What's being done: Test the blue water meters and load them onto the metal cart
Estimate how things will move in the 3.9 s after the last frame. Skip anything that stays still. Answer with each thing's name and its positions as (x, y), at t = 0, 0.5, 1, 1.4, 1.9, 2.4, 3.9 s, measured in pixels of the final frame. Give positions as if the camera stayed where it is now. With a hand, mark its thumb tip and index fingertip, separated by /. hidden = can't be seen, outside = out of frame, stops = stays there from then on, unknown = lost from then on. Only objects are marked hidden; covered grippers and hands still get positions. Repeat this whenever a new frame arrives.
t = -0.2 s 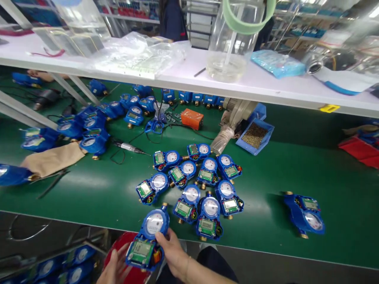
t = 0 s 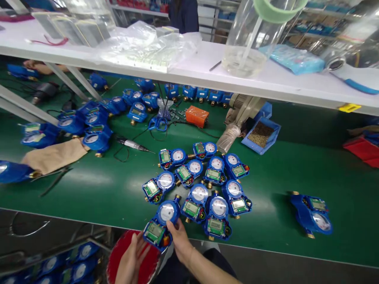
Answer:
blue water meter: (161, 223) (163, 211) (163, 212) (163, 211) (164, 211) (163, 211) (160, 216)
left hand: (136, 234)/(144, 231) (146, 222)/(150, 218) (148, 223)/(148, 219) (148, 222)/(148, 218) (148, 223)/(148, 218) (148, 223)/(147, 218) (145, 225)/(144, 221)
right hand: (169, 221)/(170, 215) (172, 215)/(172, 207) (173, 215)/(171, 210) (173, 215)/(170, 211) (174, 216)/(172, 211) (185, 216)/(178, 213) (189, 215)/(180, 213)

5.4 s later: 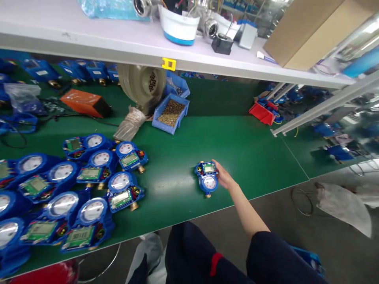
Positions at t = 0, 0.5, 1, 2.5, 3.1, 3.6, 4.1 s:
blue water meter: (207, 176) (208, 176) (208, 177) (178, 213) outside hidden hidden
right hand: (216, 163)/(212, 160) (215, 164)/(211, 161) (215, 165)/(211, 162) (185, 193)/(182, 187) outside unknown

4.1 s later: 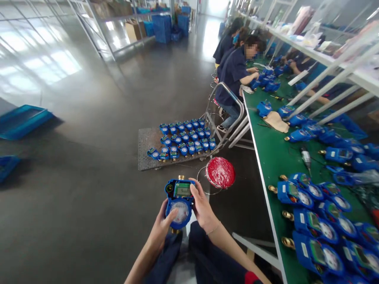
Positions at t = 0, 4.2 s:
right hand: (193, 186)/(191, 180) outside

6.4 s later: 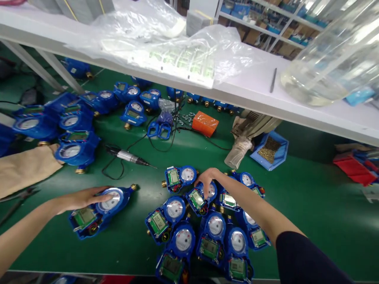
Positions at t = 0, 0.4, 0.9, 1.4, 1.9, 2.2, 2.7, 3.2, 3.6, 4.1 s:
blue water meter: (202, 196) (203, 196) (205, 195) (205, 194) (292, 204) (335, 238) (297, 248) (297, 248) (294, 245) (292, 246)
blue water meter: (181, 177) (182, 176) (179, 170) (186, 163) (212, 165) stops
blue water meter: (166, 217) (166, 217) (166, 217) (166, 217) (166, 217) (166, 217) (166, 217) (191, 200) (204, 194) (204, 196)
left hand: (111, 185)/(114, 187) (183, 186)/(188, 165) (186, 175)/(185, 154) (193, 168)/(198, 150) (219, 175)/(224, 156) (225, 175)/(228, 156) (189, 199)/(182, 181) (197, 209)/(202, 187) (214, 204)/(212, 186) (200, 205)/(191, 187)
right hand: (209, 197)/(194, 187) (210, 199)/(196, 190) (211, 198)/(199, 191) (208, 197)/(198, 187) (305, 214)/(282, 189) (333, 238)/(322, 227) (296, 247)/(293, 248) (296, 244)/(290, 246) (293, 244)/(289, 244) (291, 244)/(286, 243)

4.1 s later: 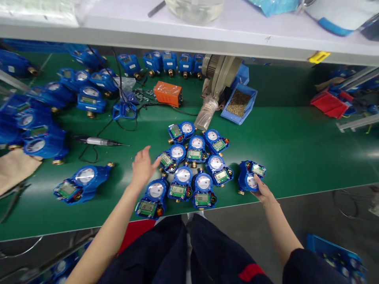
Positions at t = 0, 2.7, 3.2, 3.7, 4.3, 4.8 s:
blue water meter: (79, 183) (80, 194) (58, 191) (32, 196) (5, 199) (14, 200)
blue water meter: (253, 177) hidden (75, 188) (67, 183) (48, 185) (53, 185)
left hand: (161, 160)/(151, 148) (71, 193)/(76, 194) (45, 189)/(53, 183) (15, 197)/(28, 190) outside/(21, 173) (18, 180)/(35, 174)

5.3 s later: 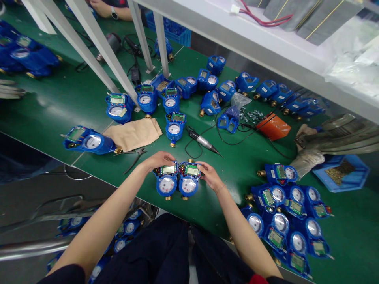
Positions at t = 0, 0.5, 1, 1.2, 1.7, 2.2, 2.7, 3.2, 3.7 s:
left hand: (176, 165)/(177, 161) (176, 165)/(176, 161) (175, 165)/(176, 161) (176, 165)/(176, 161) (176, 165)/(176, 161) (176, 165)/(176, 161) (176, 165)/(176, 161) (175, 162)/(175, 159) (169, 181)/(164, 176)
right hand: (199, 166)/(197, 163) (199, 166)/(197, 163) (199, 166)/(196, 163) (198, 166)/(196, 163) (198, 166)/(196, 163) (198, 166)/(196, 163) (199, 167)/(196, 163) (200, 167)/(197, 162) (190, 178)/(192, 172)

